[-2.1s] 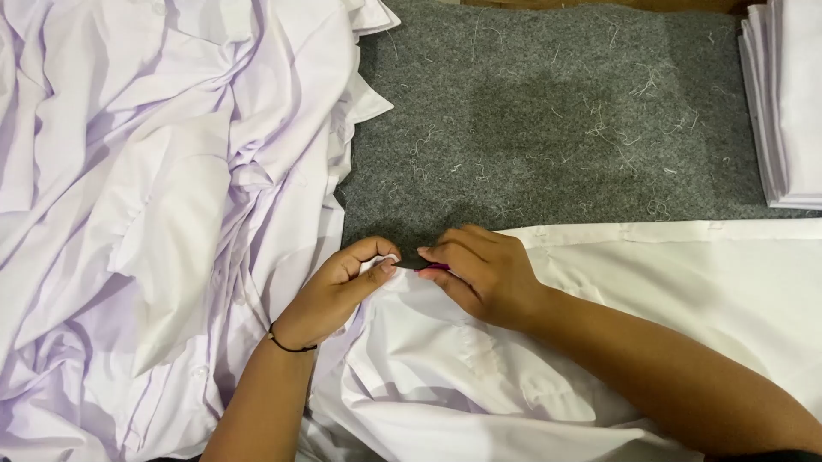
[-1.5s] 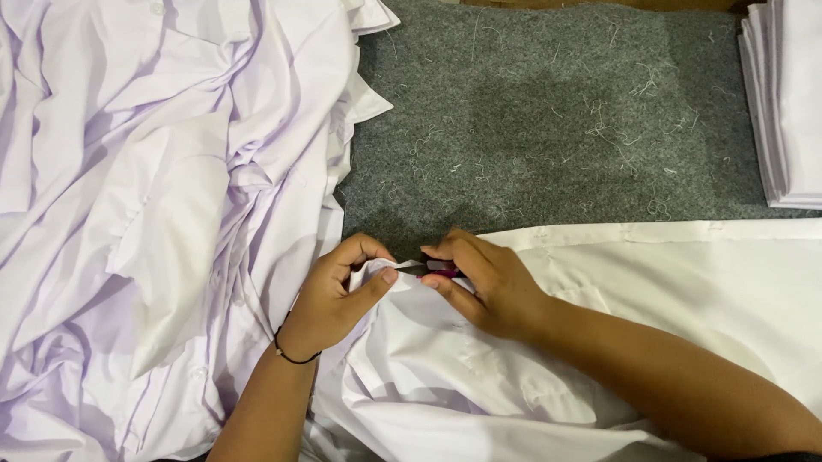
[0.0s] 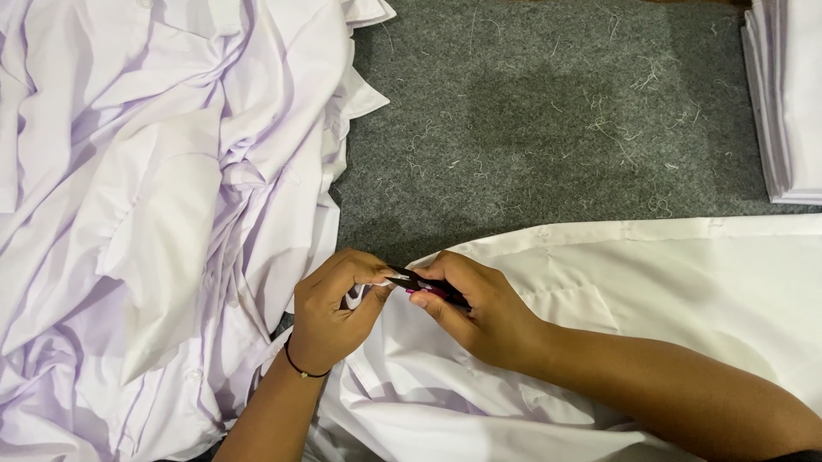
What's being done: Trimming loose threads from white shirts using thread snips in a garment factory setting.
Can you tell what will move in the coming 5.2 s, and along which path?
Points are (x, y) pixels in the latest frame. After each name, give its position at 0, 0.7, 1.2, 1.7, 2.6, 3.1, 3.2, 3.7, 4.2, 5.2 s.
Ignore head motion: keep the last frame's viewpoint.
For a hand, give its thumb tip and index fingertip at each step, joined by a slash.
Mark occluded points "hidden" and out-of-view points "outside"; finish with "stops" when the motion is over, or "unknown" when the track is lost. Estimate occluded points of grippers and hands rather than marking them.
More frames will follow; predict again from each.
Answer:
left hand: (404, 271)/(397, 279) (393, 260)/(384, 262) (395, 269)/(391, 280) (399, 263)/(395, 275) (383, 266)/(381, 269) (386, 272)/(381, 278) (387, 271)/(381, 279) (390, 269)/(383, 278) (388, 271)/(382, 279) (373, 263)/(376, 263)
right hand: (416, 290)/(422, 285) (415, 288)/(418, 283) (416, 284)/(416, 284) (419, 285)/(422, 291) (421, 288)/(421, 273) (419, 293)/(422, 290) (418, 294)/(418, 292) (419, 291)/(419, 292) (420, 288)/(423, 291) (421, 288)/(427, 268)

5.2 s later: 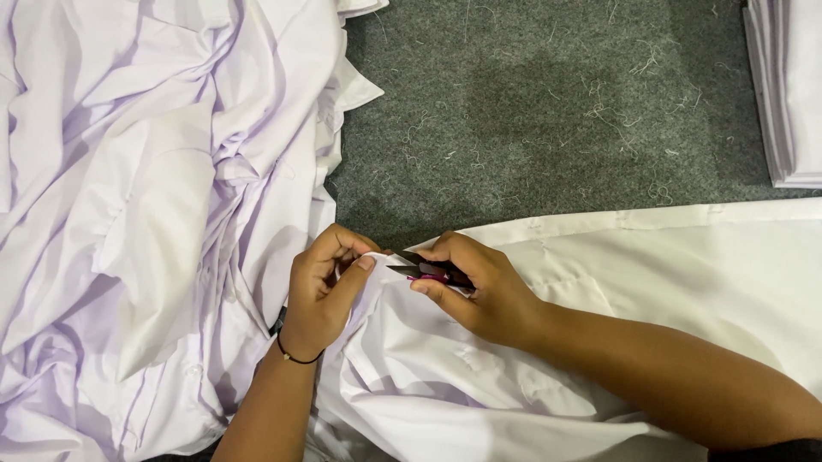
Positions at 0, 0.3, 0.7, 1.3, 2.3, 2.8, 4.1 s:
black and magenta thread snips: (430, 271) (433, 261) (446, 252) (448, 247) (427, 261) (421, 265) (419, 273)
left hand: (368, 255)/(371, 256) (366, 253)/(372, 251) (389, 260)/(394, 251) (378, 256)/(382, 257) (386, 266)/(386, 261) (385, 267)/(386, 264) (391, 269)/(397, 264)
right hand: (416, 279)/(422, 259) (423, 269)/(429, 244) (428, 256)/(425, 232) (435, 256)/(432, 236) (431, 267)/(429, 241) (427, 269)/(424, 249) (425, 277)/(419, 258)

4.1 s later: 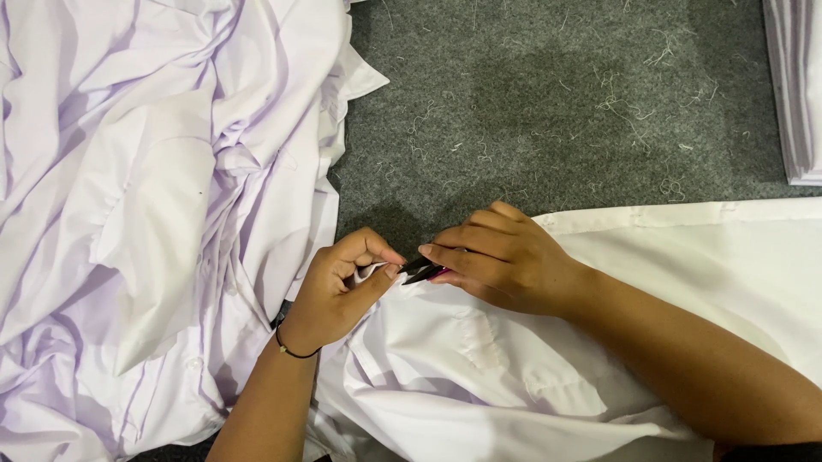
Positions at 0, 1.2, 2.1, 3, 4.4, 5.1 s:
black and magenta thread snips: (426, 269) (425, 267) (426, 267) (420, 269) (423, 263) (436, 252)
left hand: (397, 265)/(403, 260) (395, 263)/(398, 261) (385, 265)/(388, 262) (389, 267)/(391, 264) (387, 262)/(390, 254) (389, 264)/(376, 244)
right hand: (433, 274)/(427, 254) (431, 274)/(425, 254) (434, 270)/(428, 251) (425, 275)/(419, 255) (433, 263)/(430, 254) (431, 258)/(429, 232)

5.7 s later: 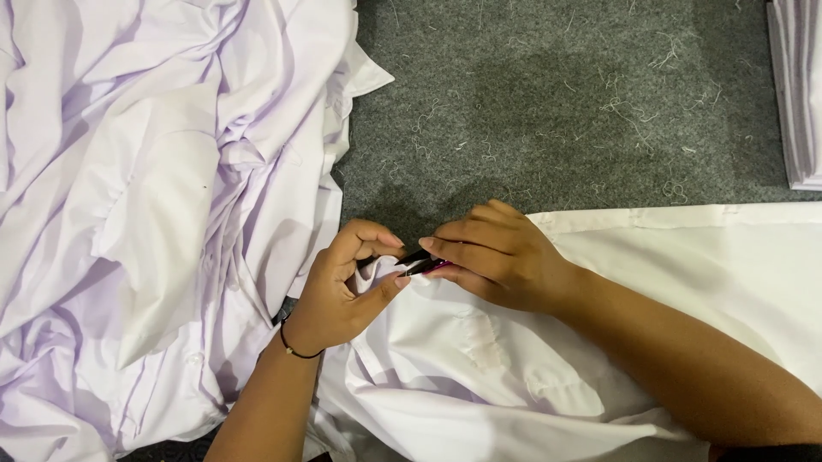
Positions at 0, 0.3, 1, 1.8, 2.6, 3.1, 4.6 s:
black and magenta thread snips: (425, 262) (423, 264) (422, 266) (458, 224) (446, 294) (439, 290) (432, 289)
left hand: (404, 273)/(396, 246) (405, 275)/(398, 244) (405, 276)/(401, 241) (395, 254)/(377, 230) (386, 249)/(376, 251) (391, 271)/(386, 268) (404, 278)/(395, 278)
right hand: (430, 265)/(424, 245) (430, 266)/(424, 249) (431, 262)/(431, 259) (446, 235)/(447, 207) (432, 308)/(433, 284) (429, 309)/(433, 272) (422, 306)/(426, 282)

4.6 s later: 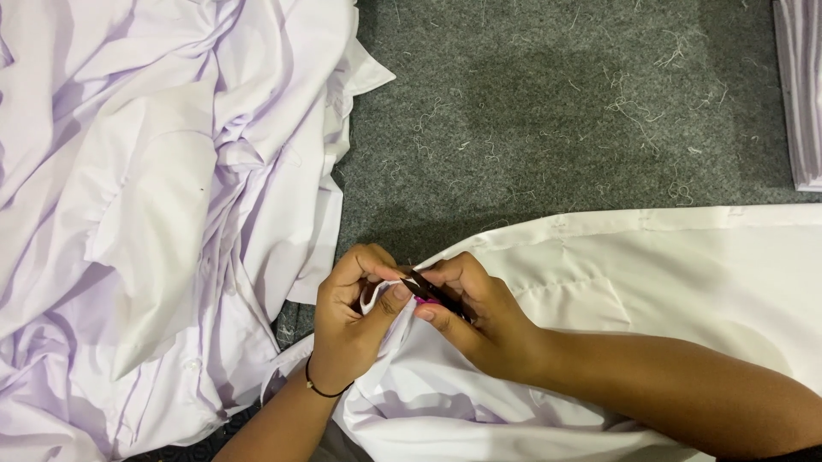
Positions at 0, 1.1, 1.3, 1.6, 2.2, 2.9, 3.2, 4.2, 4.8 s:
black and magenta thread snips: (434, 294) (437, 289) (442, 294) (436, 281) (429, 285) (440, 279) (483, 242) (438, 262) (436, 269)
left hand: (405, 284)/(396, 283) (403, 280)/(394, 280) (398, 274)/(393, 274) (398, 278)/(402, 276) (398, 278)/(399, 276) (397, 278)/(398, 276) (400, 287)/(399, 272) (384, 262)/(371, 251) (394, 266)/(384, 254)
right hand: (424, 312)/(427, 287) (437, 305)/(434, 279) (427, 308)/(437, 275) (439, 285)/(440, 261) (434, 288)/(432, 270) (441, 283)/(440, 266) (462, 251)/(470, 215) (446, 262)/(436, 266) (449, 269)/(447, 281)

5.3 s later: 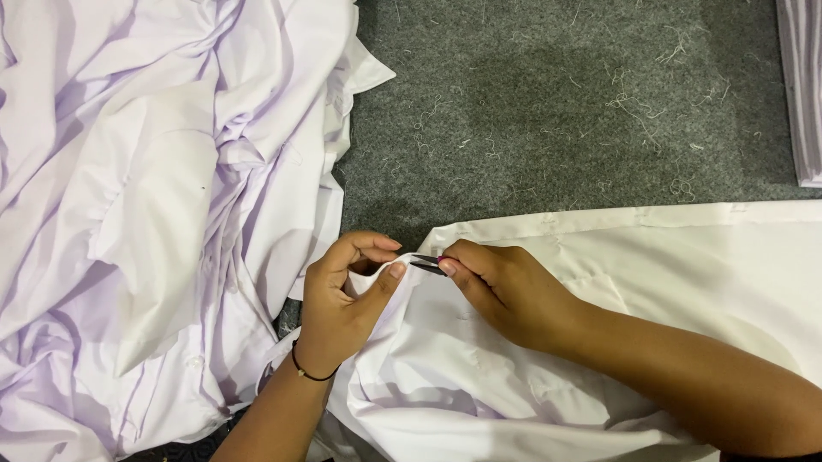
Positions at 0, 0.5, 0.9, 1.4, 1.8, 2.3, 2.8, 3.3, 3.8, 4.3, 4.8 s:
black and magenta thread snips: (437, 264) (429, 268) (447, 277) (459, 243) (437, 266) (430, 268) (429, 273) (427, 275) (420, 272) stops
left hand: (399, 264)/(392, 249) (396, 265)/(389, 248) (404, 273)/(391, 244) (395, 264)/(385, 247) (384, 262)/(383, 243) (386, 264)/(377, 239) (389, 261)/(380, 236) (382, 260)/(378, 235) (382, 259)/(380, 237) (383, 260)/(379, 233) (387, 262)/(375, 231)
right hand: (452, 260)/(450, 278) (444, 258)/(439, 281) (442, 252)/(457, 295) (468, 228)/(449, 255) (433, 273)/(434, 249) (437, 271)/(433, 263) (433, 281)/(430, 263) (428, 285)/(429, 259) (421, 282)/(422, 254) (425, 280)/(426, 259) (430, 276)/(431, 258)

